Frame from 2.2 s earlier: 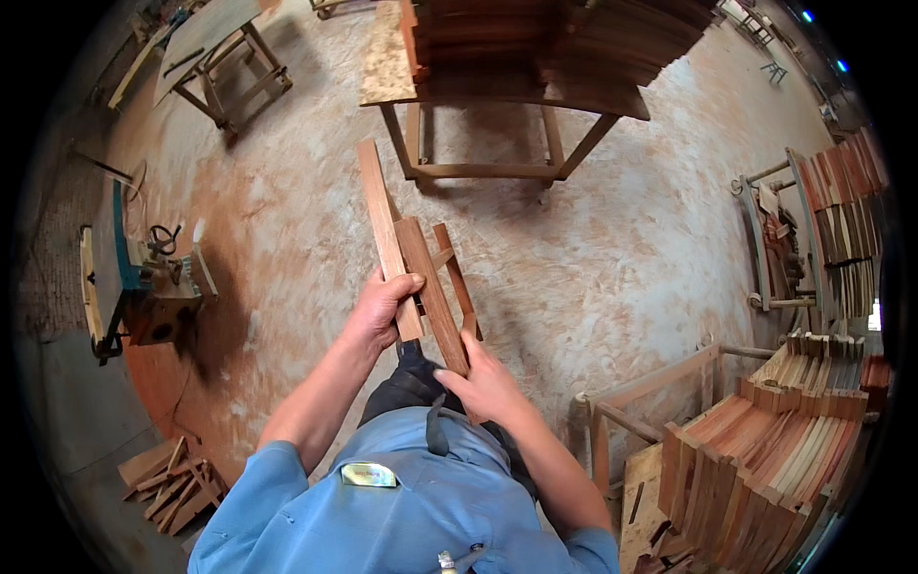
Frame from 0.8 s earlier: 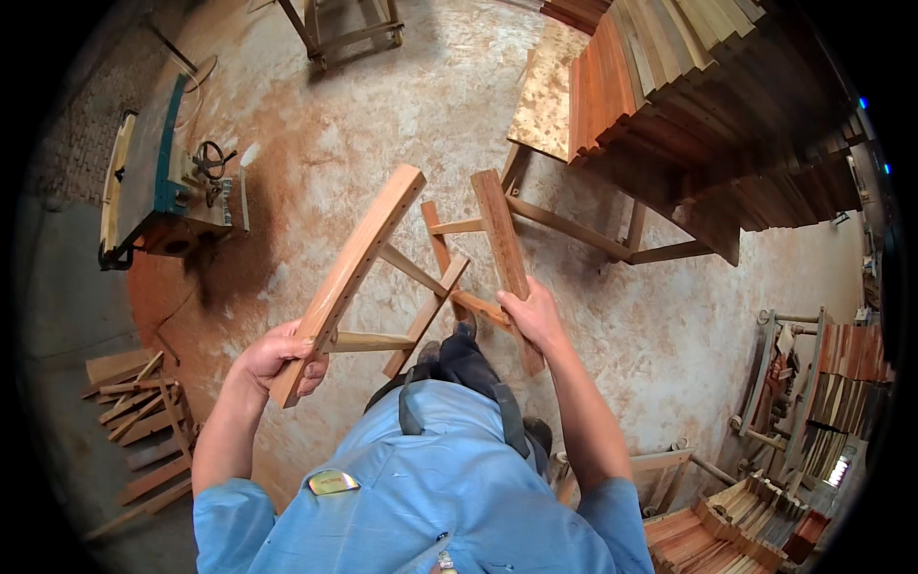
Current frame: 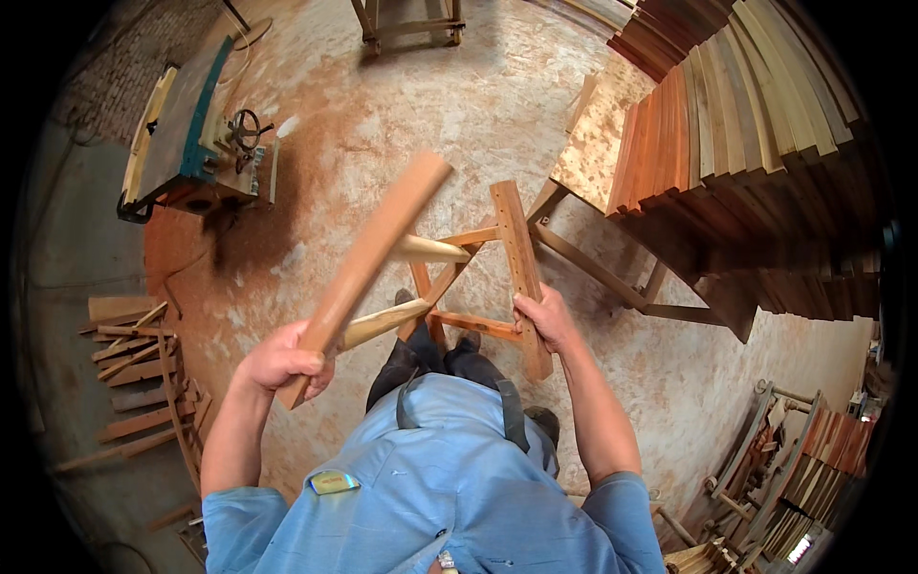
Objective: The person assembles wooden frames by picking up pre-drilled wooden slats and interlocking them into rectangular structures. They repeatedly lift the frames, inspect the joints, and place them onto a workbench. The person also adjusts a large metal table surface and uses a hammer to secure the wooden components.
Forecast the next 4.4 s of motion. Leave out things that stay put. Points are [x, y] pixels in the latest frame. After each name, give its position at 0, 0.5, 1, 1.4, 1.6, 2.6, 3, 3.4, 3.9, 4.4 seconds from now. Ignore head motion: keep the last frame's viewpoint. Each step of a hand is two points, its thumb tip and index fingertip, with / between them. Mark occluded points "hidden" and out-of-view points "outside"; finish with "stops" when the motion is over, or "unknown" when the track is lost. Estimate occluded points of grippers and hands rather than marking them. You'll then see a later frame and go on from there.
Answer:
wooden frame with pale crossbars: [402, 284] [409, 276] [385, 250] [388, 265] [391, 266] [401, 268] [399, 268] [393, 265] [363, 257] [356, 269]
wooden frame with reddish crossbars: [473, 283] [431, 273] [416, 256] [412, 267] [414, 266] [429, 267] [422, 263] [421, 259] [422, 254] [425, 263]
left hand: [322, 368]/[340, 345] [346, 357]/[362, 337] [342, 319]/[366, 297] [322, 323]/[346, 311] [316, 322]/[341, 312] [358, 328]/[357, 318] [357, 335]/[352, 325] [352, 319]/[354, 317] [326, 313]/[325, 305] [318, 336]/[317, 325]
right hand: [517, 297]/[517, 297] [500, 273]/[497, 280] [462, 268]/[462, 275] [458, 275]/[458, 281] [456, 274]/[456, 280] [455, 282]/[456, 282] [466, 279]/[469, 285] [450, 282]/[452, 283] [463, 275]/[466, 277] [476, 286]/[476, 288]

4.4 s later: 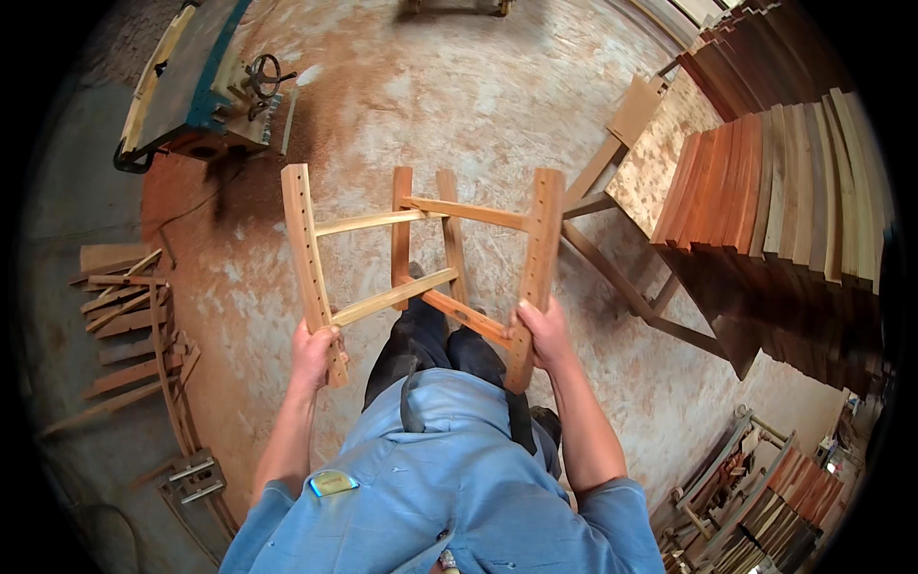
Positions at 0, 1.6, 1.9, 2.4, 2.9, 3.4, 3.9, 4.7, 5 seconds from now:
wooden frame with pale crossbars: [384, 258] [394, 291] [401, 295] [366, 280] [367, 258] [357, 256] [356, 255] [351, 251] [349, 247]
wooden frame with reddish crossbars: [466, 265] [471, 274] [474, 280] [520, 271] [506, 253] [503, 252] [511, 252] [498, 250] [500, 242]
left hand: [336, 331]/[335, 315] [322, 325]/[332, 333] [313, 330]/[328, 340] [302, 324]/[310, 332] [303, 315]/[304, 309] [304, 318]/[304, 303] [296, 317]/[297, 300] [301, 313]/[300, 298] [297, 309]/[297, 293]
right hand: [518, 300]/[516, 301] [503, 309]/[506, 303] [503, 312]/[509, 303] [527, 295]/[535, 299] [551, 277]/[549, 284] [567, 278]/[565, 284] [571, 278]/[568, 285] [559, 282]/[559, 288] [554, 275]/[551, 282]

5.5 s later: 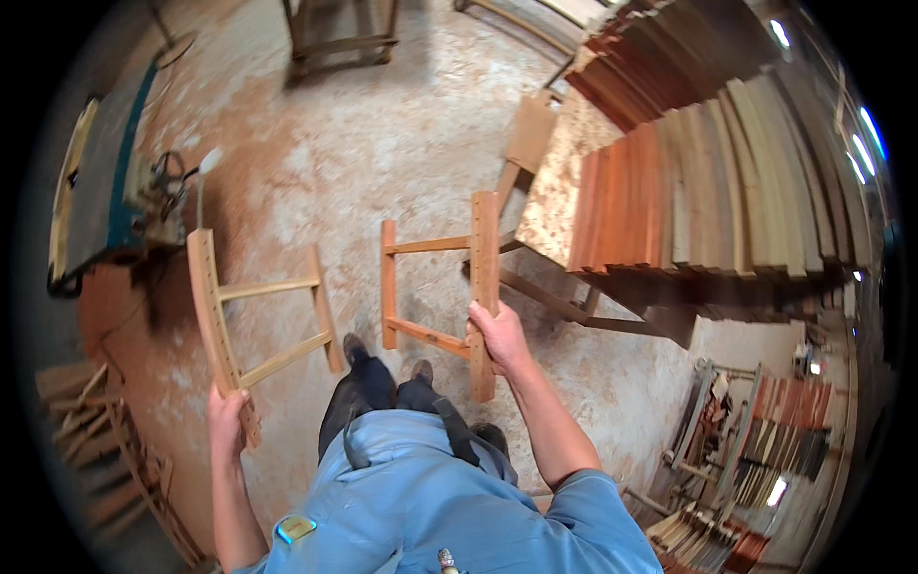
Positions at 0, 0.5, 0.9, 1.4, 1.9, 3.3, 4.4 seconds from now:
wooden frame with pale crossbars: [273, 323] [245, 289] [215, 233] [204, 115] [204, 68] outside outside
wooden frame with reddish crossbars: [433, 291] [449, 212] [403, 176] outside outside outside outside
left hand: [242, 392]/[237, 377] [222, 353]/[218, 340] [203, 301]/[199, 287] [185, 176]/[180, 170] [204, 96]/[196, 99] outside outside
right hand: [473, 304]/[473, 311] [530, 263]/[524, 273] [490, 201]/[489, 211] [460, 35]/[460, 45] outside [432, 30]/[430, 35] [357, 138]/[364, 139]

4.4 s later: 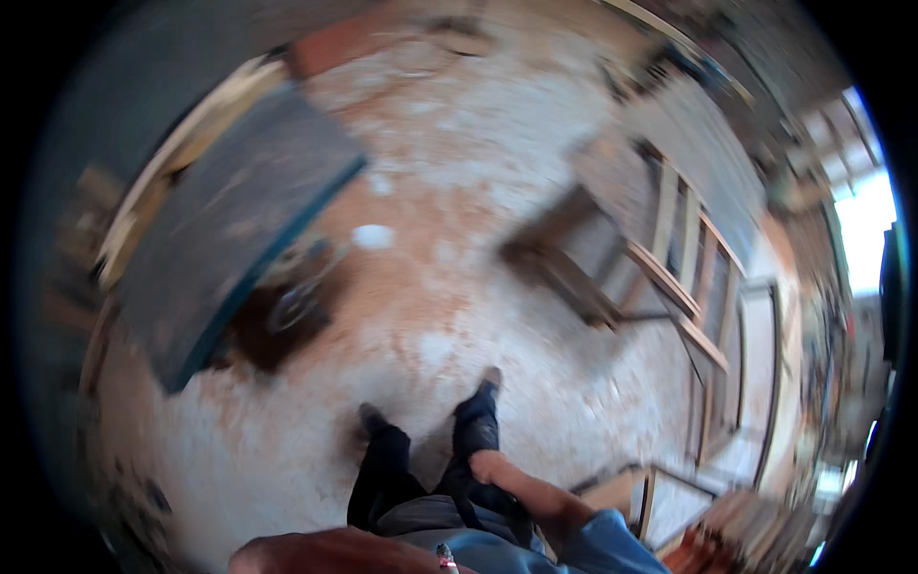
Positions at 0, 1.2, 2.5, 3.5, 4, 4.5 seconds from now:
left hand: outside/[416, 552] [156, 368]/[132, 370] [142, 357]/[117, 363] [141, 360]/[118, 368] [139, 354]/[116, 359] [139, 362]/[115, 369]
right hand: [472, 476]/[477, 473] [390, 381]/[392, 386] [327, 308]/[326, 313] [308, 309]/[315, 314] [299, 337]/[305, 339] [329, 294]/[333, 298]

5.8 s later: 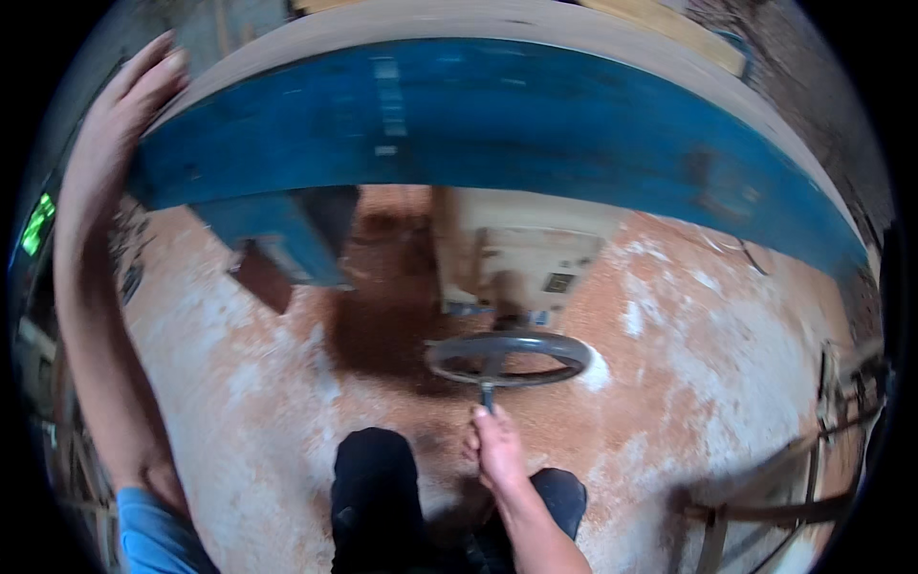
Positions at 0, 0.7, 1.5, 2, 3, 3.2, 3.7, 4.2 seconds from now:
metal handwheel with crank handle: [506, 359] [483, 399] [502, 367] [502, 367] [502, 367] [502, 367] [502, 367] hidden
left hand: [173, 61]/[158, 43] [176, 102]/[154, 69] [126, 486]/[113, 460] [154, 518]/[153, 506] unknown
right hand: [477, 410]/[477, 421] [478, 428]/[492, 437] [288, 315]/[325, 362] outside unknown

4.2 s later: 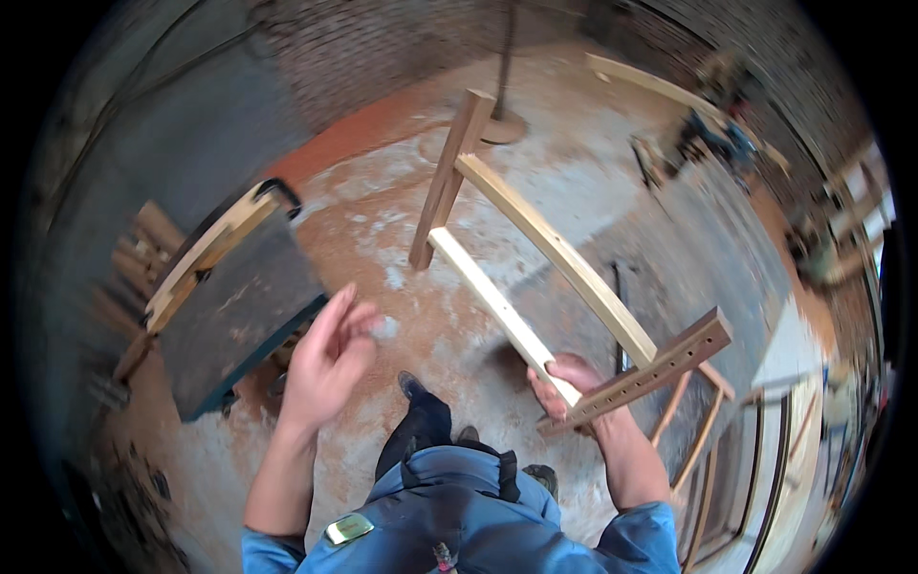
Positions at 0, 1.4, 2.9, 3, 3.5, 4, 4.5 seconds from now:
wooden frame with pale crossbars: [531, 287] [244, 276] [237, 275] [236, 275] [230, 278] [230, 279] [252, 290]
left hand: [369, 348]/[351, 288] [325, 373]/[335, 377] [306, 366]/[333, 372] [307, 367]/[333, 373] [303, 372]/[329, 379] [299, 372]/[325, 377] [355, 406]/[367, 400]
right hand: [550, 365]/[532, 376] [283, 279]/[276, 276] [263, 289]/[271, 273] [263, 289]/[270, 273] [259, 292]/[266, 277] [258, 295]/[264, 280] [277, 252]/[280, 258]

